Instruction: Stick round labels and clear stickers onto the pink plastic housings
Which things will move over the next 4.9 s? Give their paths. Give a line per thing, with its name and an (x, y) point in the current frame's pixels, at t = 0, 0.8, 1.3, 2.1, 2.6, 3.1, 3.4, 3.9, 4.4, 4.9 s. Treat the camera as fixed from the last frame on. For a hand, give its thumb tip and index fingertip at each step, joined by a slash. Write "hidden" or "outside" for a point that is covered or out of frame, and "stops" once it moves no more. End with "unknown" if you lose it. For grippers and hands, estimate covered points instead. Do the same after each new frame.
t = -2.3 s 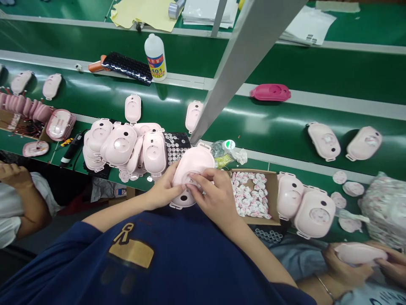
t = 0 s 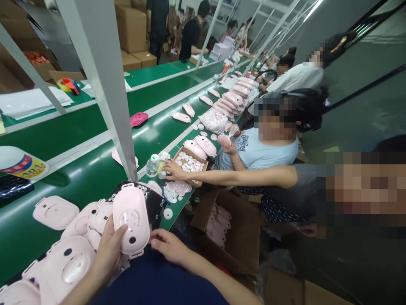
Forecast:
pink plastic housing with round label: (131, 219) (132, 216) (133, 214) (153, 218) (137, 220) (121, 222) (115, 234) (105, 244) (139, 213) (139, 212)
small round printed label: hidden hidden hidden hidden hidden (184, 173) (182, 176) (188, 163) hidden hidden
left hand: (129, 219)/(123, 206) (131, 214)/(124, 201) (135, 212)/(122, 203) (157, 214)/(132, 214) unknown
right hand: (147, 243)/(146, 239) (175, 246)/(168, 230) (184, 215)/(180, 210) (181, 172)/(179, 170) (179, 165)/(180, 163) (180, 175)/(180, 172) (179, 176)/(179, 174) (185, 166)/(185, 163) (189, 171)/(190, 169) (190, 171)/(190, 169)

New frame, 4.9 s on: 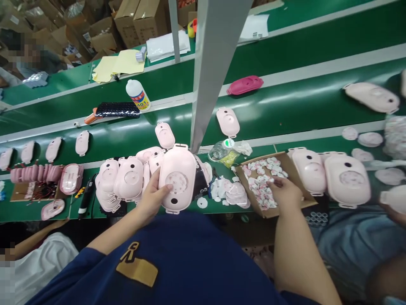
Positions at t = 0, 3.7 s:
pink plastic housing with round label: (177, 178) (146, 169)
left hand: (174, 183)/(168, 165) (139, 169)/(137, 158)
right hand: (268, 183)/(269, 180) (211, 236)/(212, 233)

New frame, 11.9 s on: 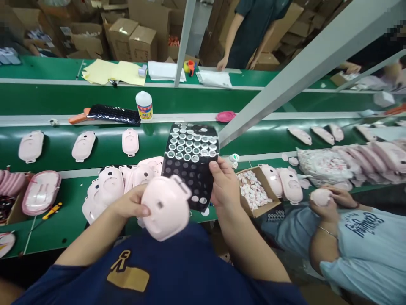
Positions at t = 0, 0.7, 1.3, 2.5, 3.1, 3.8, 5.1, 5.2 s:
pink plastic housing: (166, 208) (158, 208) (168, 212) (184, 189) (188, 189) (184, 185) (185, 180) (182, 178)
black sheet of round stickers: (191, 164) (185, 186) (185, 193) (199, 165) (205, 166) (195, 159) (191, 151) (190, 148)
small round black sticker: hidden hidden hidden (194, 191) (200, 193) (193, 185) (191, 184) (187, 178)
left hand: (151, 212)/(161, 194) (146, 212)/(160, 200) (151, 214)/(164, 201) (179, 201)/(178, 185) (183, 204)/(181, 188) (179, 199)/(177, 183) (178, 193)/(175, 178) (178, 189)/(174, 175)
right hand: (209, 160)/(207, 156) (193, 192)/(196, 192) (198, 202)/(195, 184) (200, 194)/(196, 194) (202, 198)/(200, 203) (197, 196)/(192, 190) unknown

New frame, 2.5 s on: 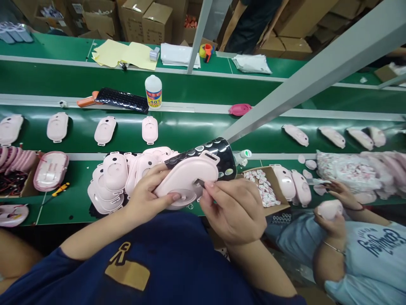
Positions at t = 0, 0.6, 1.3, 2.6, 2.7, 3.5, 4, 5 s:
pink plastic housing: (187, 180) (191, 181) (187, 176) (189, 171) (186, 168) (188, 171) (181, 165) (186, 171)
black sheet of round stickers: (206, 156) (213, 157) (202, 149) (199, 140) (197, 136) (193, 143) (192, 135) (198, 141)
small round black sticker: (199, 183) (204, 186) (198, 177) (195, 176) (191, 169) (189, 167) (187, 167) (200, 179)
left hand: (181, 192)/(181, 176) (185, 195)/(184, 179) (181, 190)/(180, 173) (180, 183)/(179, 168) (181, 180)/(178, 164) (173, 182)/(177, 166) (175, 177)/(172, 161) (176, 184)/(174, 170)
right hand: (204, 187)/(201, 186) (207, 191)/(204, 196) (200, 189)/(196, 182) unknown

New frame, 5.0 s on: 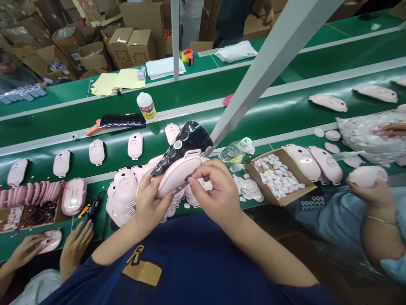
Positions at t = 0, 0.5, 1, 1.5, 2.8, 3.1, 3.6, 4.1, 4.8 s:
pink plastic housing: (180, 174) (180, 174) (178, 174) (178, 173) (173, 181) (180, 184) (180, 191) (224, 188) (207, 171)
black sheet of round stickers: (185, 143) (186, 143) (185, 141) (185, 141) (170, 153) (176, 154) (174, 157) (77, 165) (99, 188)
small round black sticker: (188, 178) (188, 178) (185, 179) (186, 178) (182, 185) hidden hidden hidden hidden
left hand: (173, 187)/(169, 174) (175, 187)/(170, 171) (174, 188)/(168, 170) (174, 187)/(168, 172) (165, 192)/(162, 182) (166, 192)/(166, 182) (168, 195)/(163, 179) (69, 191)/(64, 179) (95, 212)/(73, 224)
right hand: (194, 176)/(194, 183) (194, 181)/(193, 188) (193, 182)/(203, 184) (194, 181)/(208, 185) (182, 188)/(199, 157) (180, 200)/(186, 167) (188, 210)/(195, 179) (226, 179)/(233, 174) (202, 157)/(202, 156)

